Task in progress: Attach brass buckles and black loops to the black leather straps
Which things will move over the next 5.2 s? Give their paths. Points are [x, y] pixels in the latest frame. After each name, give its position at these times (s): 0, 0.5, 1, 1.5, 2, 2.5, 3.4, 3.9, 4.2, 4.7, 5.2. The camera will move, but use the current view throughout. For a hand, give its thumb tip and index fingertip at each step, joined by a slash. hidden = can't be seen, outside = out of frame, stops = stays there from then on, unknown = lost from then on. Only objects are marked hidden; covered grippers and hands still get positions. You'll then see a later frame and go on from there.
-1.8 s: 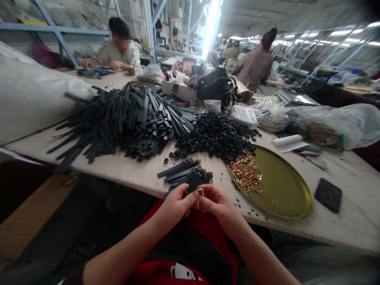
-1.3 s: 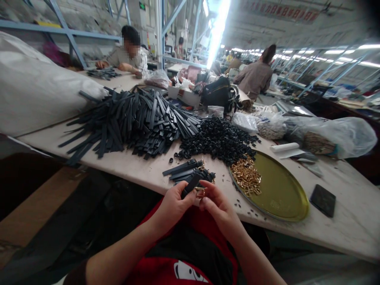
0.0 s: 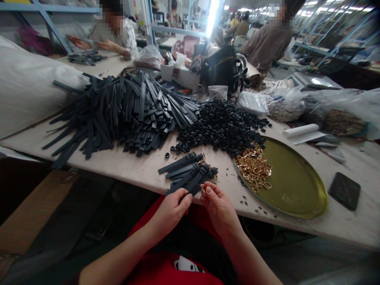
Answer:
black leather strap: [191, 192] [189, 195] [191, 227] [204, 195] [203, 170] [204, 187] [202, 202] [201, 192] [200, 197] [200, 184] [191, 176]
brass buckle: [203, 188] [196, 205] [204, 240] [211, 208] [215, 167] [202, 186] [199, 207] [196, 195] [194, 195] [192, 183] [201, 155]
left hand: [194, 195]/[192, 204] [199, 204]/[193, 205] [204, 238]/[203, 235] [209, 207]/[207, 211] [204, 173]/[203, 183] [203, 194]/[202, 199] [200, 208]/[196, 217] [197, 198]/[196, 207] [197, 199]/[194, 208] [201, 189]/[197, 182] [193, 163]/[192, 170]
right hand: [206, 188]/[206, 185] [196, 214]/[193, 215] [209, 250]/[204, 248] [211, 211]/[212, 210] [218, 167]/[216, 166] [206, 188]/[206, 186] [206, 202]/[205, 206] [204, 190]/[201, 192] [201, 200]/[202, 200] [205, 186]/[198, 195] [212, 147]/[213, 148]

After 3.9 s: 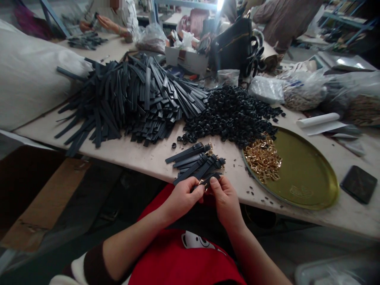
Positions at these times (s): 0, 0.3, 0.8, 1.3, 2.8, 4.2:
black leather strap: [208, 181] [208, 186] [207, 174] [198, 166] [206, 181] [205, 197]
brass buckle: [203, 184] [202, 184] [200, 173] [209, 145] [203, 183] [216, 192]
small black loop: hidden hidden hidden [221, 136] [213, 179] [211, 196]
left hand: [205, 187]/[203, 196] [204, 188]/[201, 196] [209, 179]/[205, 172] [201, 153]/[199, 160] [204, 184]/[209, 177] [210, 202]/[207, 197]
right hand: [212, 179]/[208, 182] [209, 189]/[209, 189] [213, 176]/[206, 184] [219, 137]/[220, 138] [213, 178]/[210, 175] [216, 189]/[219, 192]

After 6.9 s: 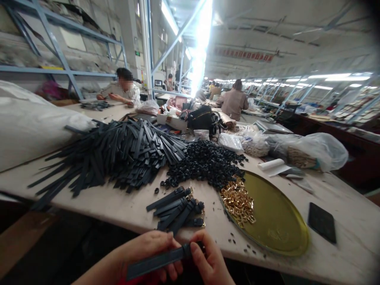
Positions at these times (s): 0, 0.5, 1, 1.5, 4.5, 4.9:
black leather strap: [161, 260] [182, 245] [184, 231] [187, 218] hidden hidden
left hand: [180, 234]/[185, 261] [186, 258]/[176, 277] [186, 233]/[181, 248] [189, 216]/[187, 231] outside [86, 165]/[82, 169]
right hand: [193, 245]/[189, 248] [188, 246]/[184, 246] [192, 226]/[186, 227] [191, 216]/[186, 211] unknown

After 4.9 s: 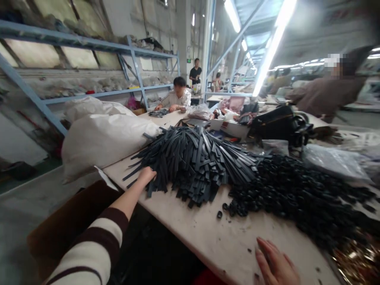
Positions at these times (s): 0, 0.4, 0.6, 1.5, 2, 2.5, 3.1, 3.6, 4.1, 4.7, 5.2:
black leather strap: [151, 182] outside outside [232, 247] [246, 276] [240, 241] [264, 267] outside outside [284, 280] outside
small black loop: hidden hidden hidden hidden hidden [273, 234] [284, 273] outside outside hidden hidden
left hand: [157, 168]/[154, 171] [248, 270]/[256, 272] outside [230, 227]/[229, 229] [244, 249]/[243, 251] [242, 258]/[244, 252] [269, 276]/[266, 280] outside/[265, 281] outside outside outside
right hand: [255, 255]/[255, 242] [277, 271]/[259, 270] outside [227, 206]/[222, 201] [279, 240]/[271, 228] [273, 238]/[267, 230] [287, 274]/[275, 257] outside/[279, 275] outside outside outside

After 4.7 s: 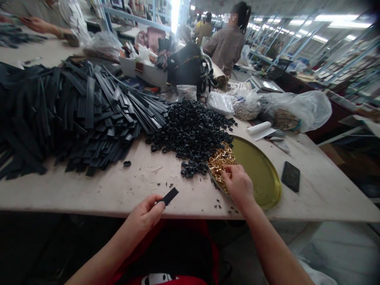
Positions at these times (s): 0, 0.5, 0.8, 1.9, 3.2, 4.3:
black leather strap: [168, 198] [176, 208] [178, 211] [169, 204] [171, 220] [163, 200]
brass buckle: hidden [230, 165] [217, 178] [167, 206] [165, 227] [169, 191]
left hand: [168, 203]/[167, 206] [177, 217]/[173, 222] [180, 219]/[178, 222] [167, 212]/[170, 210] [167, 232]/[163, 236] [163, 204]/[165, 210]
right hand: [222, 172]/[222, 170] [232, 166]/[228, 165] [219, 177]/[217, 177] [169, 209]/[168, 204] [173, 220]/[173, 223] [184, 174]/[182, 174]

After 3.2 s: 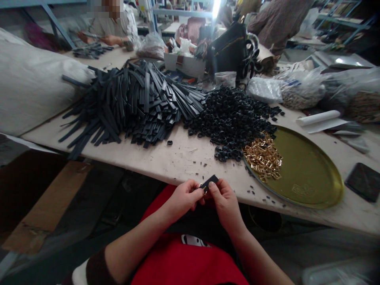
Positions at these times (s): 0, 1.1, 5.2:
black leather strap: [208, 184] [201, 168] hidden
brass buckle: [202, 188] [206, 162] hidden
left hand: [204, 191]/[200, 194] [202, 170]/[202, 177] unknown
right hand: [209, 184]/[209, 188] [219, 153]/[216, 154] unknown

